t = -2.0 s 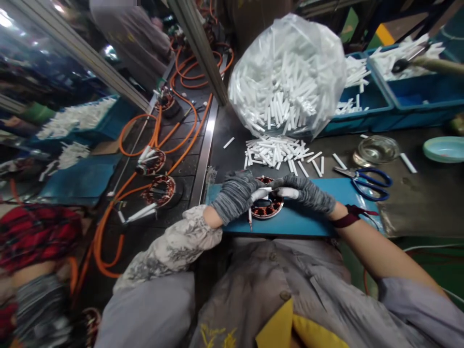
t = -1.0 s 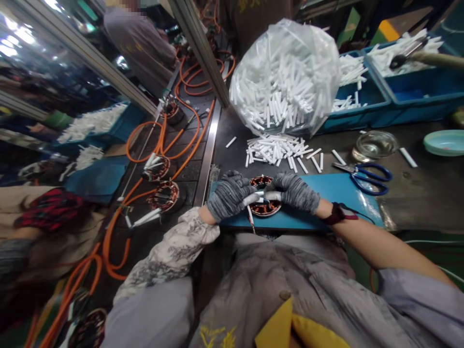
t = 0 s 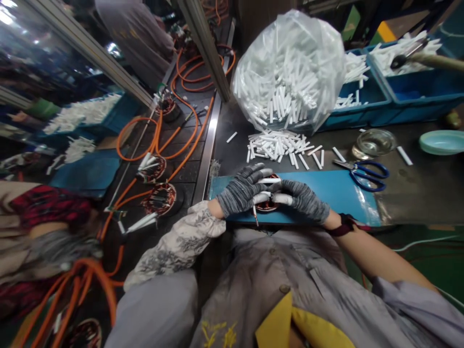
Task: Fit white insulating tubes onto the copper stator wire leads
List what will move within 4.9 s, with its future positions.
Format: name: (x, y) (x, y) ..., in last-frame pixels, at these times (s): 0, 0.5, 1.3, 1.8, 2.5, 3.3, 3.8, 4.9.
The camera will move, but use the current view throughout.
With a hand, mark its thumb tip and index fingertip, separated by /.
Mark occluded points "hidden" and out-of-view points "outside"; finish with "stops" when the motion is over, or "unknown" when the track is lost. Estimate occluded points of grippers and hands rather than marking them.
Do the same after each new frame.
copper-wound stator with white sleeved leads: (266, 192) (264, 192) (267, 193) (269, 193) (247, 189) stops
left hand: (265, 195)/(272, 183) (264, 192)/(271, 182) (265, 194)/(272, 180) (282, 195)/(283, 177) (263, 197)/(256, 187) (259, 193)/(254, 190) (267, 191)/(261, 183) (265, 184)/(258, 178)
right hand: (271, 196)/(265, 190) (266, 193)/(265, 193) (272, 192)/(268, 190) (292, 184)/(289, 179) (291, 186)/(288, 182) (280, 184)/(277, 176) (269, 173)/(275, 175) unknown

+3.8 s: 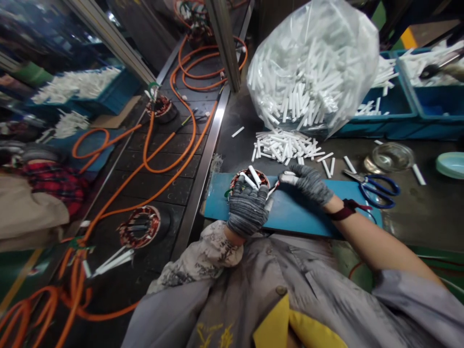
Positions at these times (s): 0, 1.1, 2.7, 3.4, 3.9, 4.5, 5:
left hand: (271, 196)/(266, 187) (270, 188)/(263, 181) (273, 187)/(261, 183) (263, 200)/(263, 183) (265, 199)/(264, 180) (259, 195)/(262, 188) (260, 201)/(269, 191)

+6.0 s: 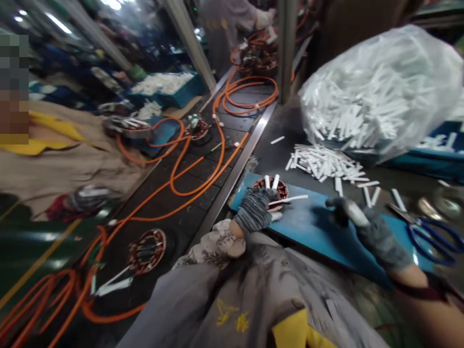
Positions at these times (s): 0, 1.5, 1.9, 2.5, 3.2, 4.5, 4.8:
copper-wound stator with white sleeved leads: (270, 194) (147, 175) stops
copper-wound stator with orange cable: (196, 130) hidden hidden (220, 151) (292, 203) (275, 201) (277, 203)
right hand: (343, 203)/(329, 205) (336, 245)/(318, 239) (319, 234)/(309, 228) (319, 229)/(311, 225) (312, 203)/(308, 185) (281, 203)/(278, 200) (291, 204)/(287, 192)

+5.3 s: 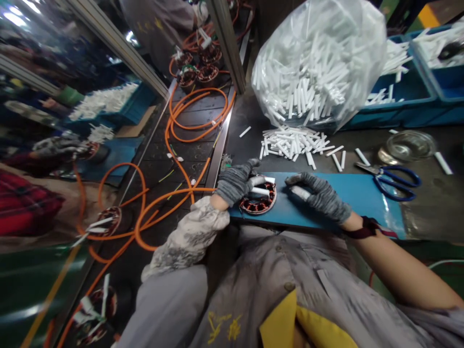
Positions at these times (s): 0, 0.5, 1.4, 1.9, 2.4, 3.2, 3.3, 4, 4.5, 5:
copper-wound stator with orange cable: (258, 195) (259, 195) (256, 198) (254, 197) (260, 193) (257, 187) (259, 186) (261, 185) (258, 178) (257, 178)
left hand: (261, 178)/(257, 163) (266, 194)/(265, 183) (255, 196)/(266, 188) (255, 197)/(265, 185) (271, 169)/(273, 160) (265, 208)/(265, 183) (267, 209)/(271, 187) (273, 201)/(273, 190) (270, 196)/(267, 181) (274, 181)/(269, 178)
right hand: (291, 189)/(287, 182) (272, 201)/(260, 184) (266, 204)/(254, 195) (256, 200)/(252, 200) (280, 180)/(278, 171) (275, 177)/(291, 195) (282, 178)/(295, 198) (285, 190)/(291, 208) (318, 162)/(326, 161) (323, 162)/(328, 162)

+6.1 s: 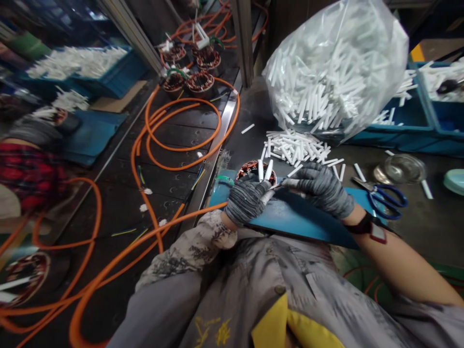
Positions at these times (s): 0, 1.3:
right hand: (288, 189)/(282, 185) (294, 168)/(292, 166)

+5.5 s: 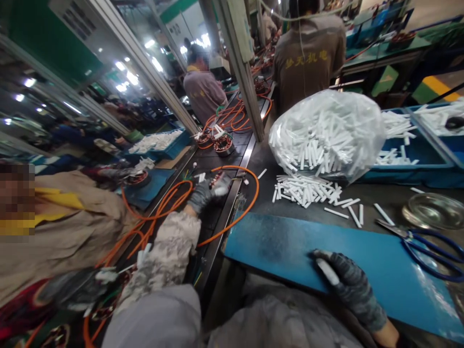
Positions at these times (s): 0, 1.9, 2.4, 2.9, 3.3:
copper-wound stator with orange cable: hidden (258, 231) (264, 233) (281, 239) (282, 235)
right hand: (320, 262)/(311, 255) (312, 194)/(312, 180) (262, 255)/(252, 235) (296, 252)/(288, 243) (303, 213)/(302, 220)

